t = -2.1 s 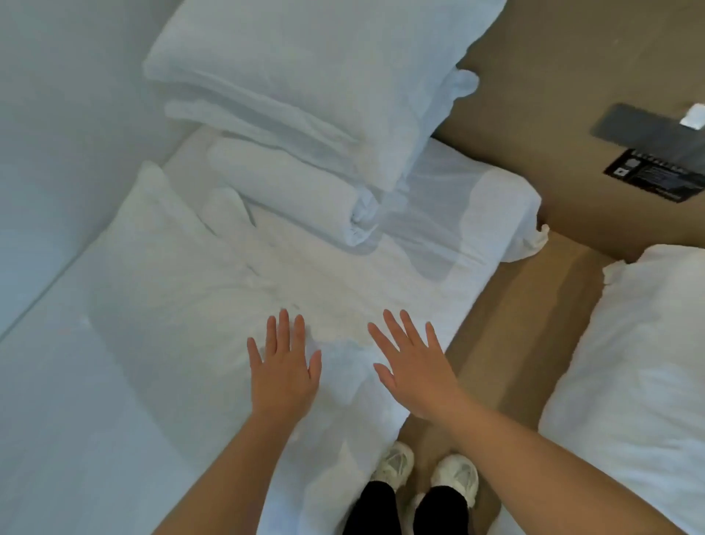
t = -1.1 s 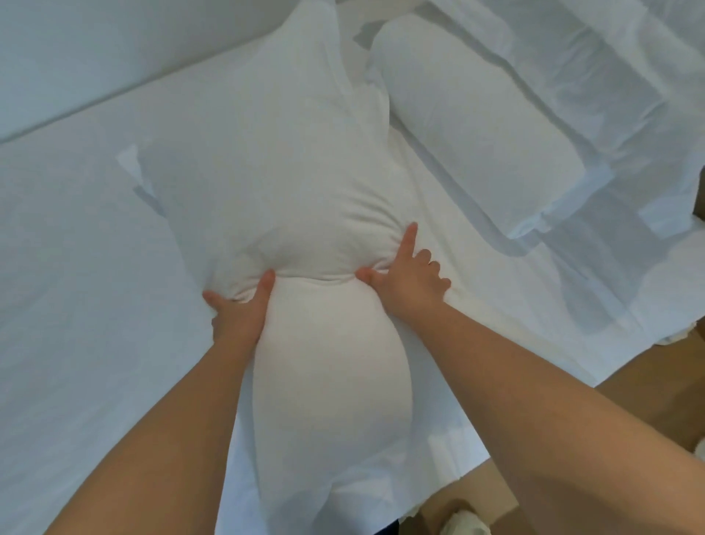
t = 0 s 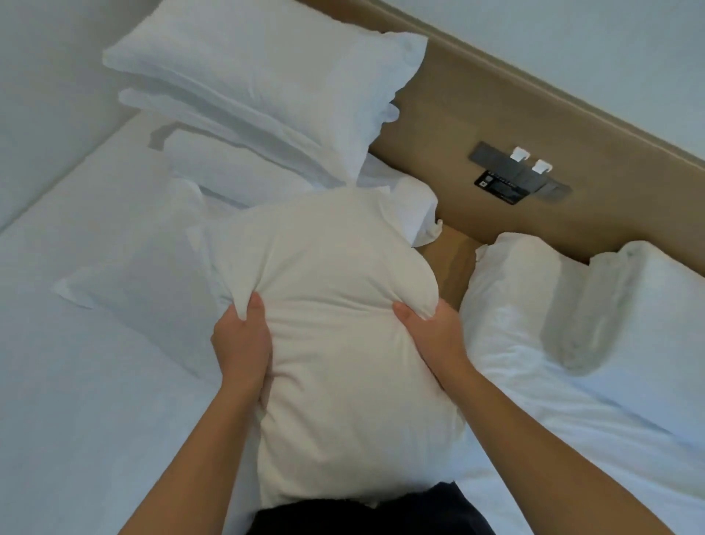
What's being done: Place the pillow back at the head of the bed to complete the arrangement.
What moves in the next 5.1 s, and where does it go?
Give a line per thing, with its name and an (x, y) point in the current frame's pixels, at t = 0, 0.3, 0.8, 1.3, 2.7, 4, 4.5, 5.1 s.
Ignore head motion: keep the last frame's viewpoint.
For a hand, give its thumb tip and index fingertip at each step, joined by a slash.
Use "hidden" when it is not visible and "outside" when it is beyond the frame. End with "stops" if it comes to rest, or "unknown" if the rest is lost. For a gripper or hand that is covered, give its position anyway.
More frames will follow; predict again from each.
plump white pillow: (336, 336) (451, 337) (659, 344) outside (671, 310) (653, 310) stops
white pillow with faint stripes: (165, 287) (165, 287) (165, 287) (165, 287) (165, 287) (165, 287) (165, 287) (237, 314)
left hand: (249, 293)/(255, 301) (410, 267)/(403, 284) outside/(694, 278) outside outside (512, 255)/(508, 232) (315, 287)/(298, 269) (239, 328)/(207, 352)
right hand: (396, 300)/(410, 297) (531, 357)/(540, 364) outside outside outside (565, 286)/(587, 273) (356, 280)/(357, 255) (268, 305)/(286, 284)

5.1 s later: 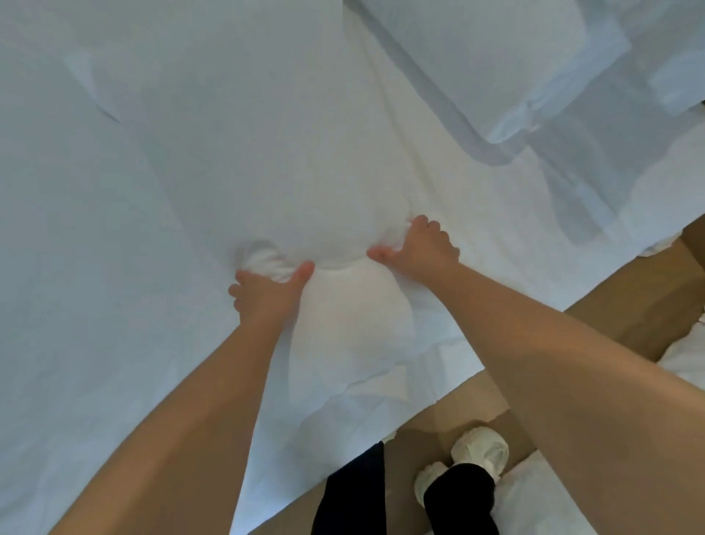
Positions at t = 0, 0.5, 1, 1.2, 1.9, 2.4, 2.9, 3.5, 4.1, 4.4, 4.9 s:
white pillow with faint stripes: (314, 237) (333, 275) (341, 274) (346, 276) outside hidden hidden hidden hidden hidden hidden
left hand: (307, 262)/(242, 274) (294, 329)/(277, 349) (318, 281)/(242, 297) (318, 276)/(250, 301) (311, 534)/(272, 512) unknown
right hand: (372, 246)/(415, 223) (430, 315)/(464, 322) (372, 273)/(443, 240) (374, 269)/(436, 246) outside unknown

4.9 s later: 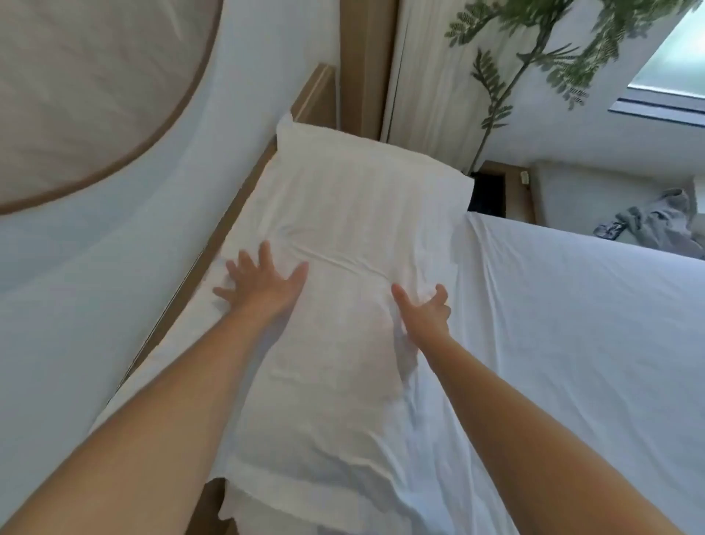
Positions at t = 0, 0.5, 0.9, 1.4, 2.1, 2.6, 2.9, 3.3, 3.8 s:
white pillow with faint stripes: (342, 298) (328, 306) (324, 314) (320, 318) (321, 301) (324, 310) (318, 317) (322, 329) (322, 329)
left hand: (301, 261)/(262, 248) (261, 293)/(234, 305) (264, 299)/(245, 286) (316, 317)/(296, 289) (326, 302)/(303, 276) (326, 318)/(308, 295) (323, 322)/(303, 296) (326, 351)/(307, 320) (354, 431)/(324, 400)
right hand: (396, 282)/(436, 286) (389, 272)/(418, 284) (383, 283)/(408, 263) (342, 300)/(354, 272) (334, 268)/(346, 242) (333, 286)/(344, 260) (338, 290)/(348, 263) (359, 318)/(366, 290) (408, 406)/(407, 371)

